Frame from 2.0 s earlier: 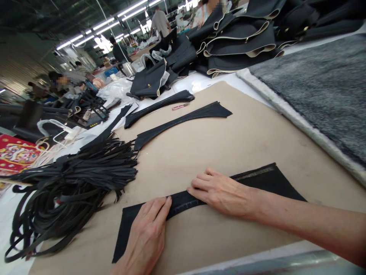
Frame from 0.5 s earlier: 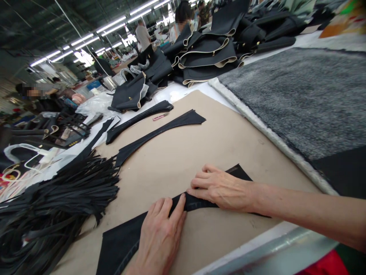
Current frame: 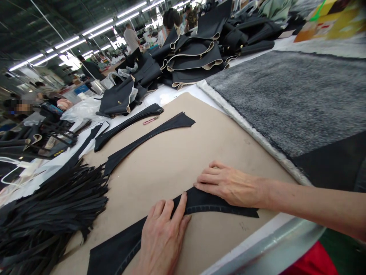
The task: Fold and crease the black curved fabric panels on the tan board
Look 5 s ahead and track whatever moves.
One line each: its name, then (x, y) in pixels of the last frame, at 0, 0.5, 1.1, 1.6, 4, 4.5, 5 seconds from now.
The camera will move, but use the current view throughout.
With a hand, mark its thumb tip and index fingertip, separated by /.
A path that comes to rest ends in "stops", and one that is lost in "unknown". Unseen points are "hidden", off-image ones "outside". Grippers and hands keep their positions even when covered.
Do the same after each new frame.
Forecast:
black curved fabric panel: (173, 208) (168, 212) (169, 212) (167, 215) (144, 132) (142, 130) (158, 130)
left hand: (183, 212)/(185, 193) (201, 206)/(198, 188) (207, 201)/(205, 182) (214, 202)/(210, 180) (108, 157)/(107, 153) unknown
right hand: (207, 190)/(197, 191) (211, 189)/(197, 188) (226, 177)/(213, 177) (239, 173)/(219, 168) (178, 111)/(174, 109) (189, 126)/(184, 123) outside

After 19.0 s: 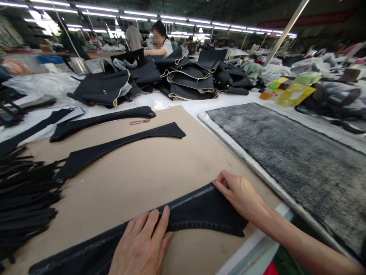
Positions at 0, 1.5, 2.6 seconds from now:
black curved fabric panel: (143, 224) (141, 228) (111, 243)
left hand: (164, 228)/(168, 207) (101, 262)/(112, 238) (104, 274)/(108, 250)
right hand: (217, 180)/(220, 185) (188, 217)/(170, 207) (123, 229)/(113, 240)

